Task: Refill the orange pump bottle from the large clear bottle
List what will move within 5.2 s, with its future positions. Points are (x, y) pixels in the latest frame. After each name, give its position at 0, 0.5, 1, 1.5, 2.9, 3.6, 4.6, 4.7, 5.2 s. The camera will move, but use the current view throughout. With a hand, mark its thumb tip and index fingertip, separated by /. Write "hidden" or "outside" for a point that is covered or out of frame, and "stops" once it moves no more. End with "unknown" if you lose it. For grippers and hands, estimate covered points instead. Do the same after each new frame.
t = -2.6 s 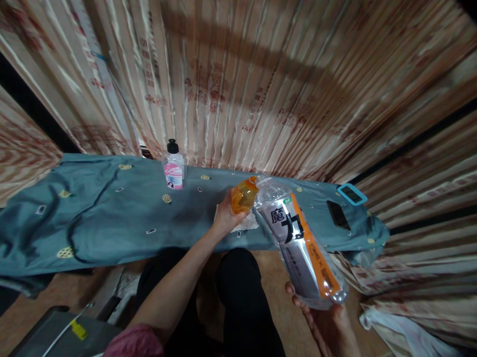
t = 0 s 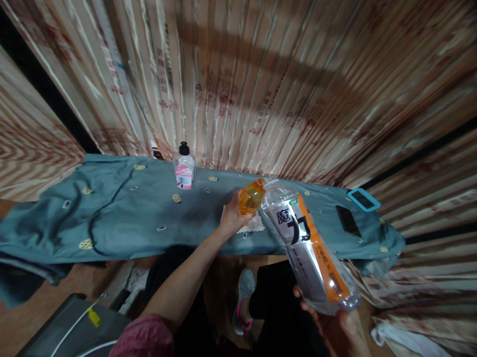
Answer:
right hand: (344, 306)/(323, 266) (343, 305)/(321, 267) (342, 304)/(321, 264) (341, 305)/(319, 269) (343, 306)/(319, 278) (343, 305)/(319, 278) (340, 306)/(319, 285) (338, 305)/(317, 285) (336, 309)/(317, 272)

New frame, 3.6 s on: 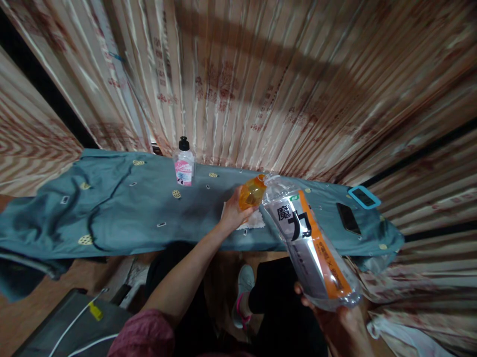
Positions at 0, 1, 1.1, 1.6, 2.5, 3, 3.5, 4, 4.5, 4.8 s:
right hand: (344, 302)/(320, 275) (340, 302)/(320, 281) (339, 302)/(318, 282) (337, 306)/(317, 268) (343, 313)/(321, 275) (336, 310)/(320, 274) (330, 310)/(318, 275) (329, 310)/(315, 274) (329, 308)/(316, 282) (328, 309)/(312, 286)

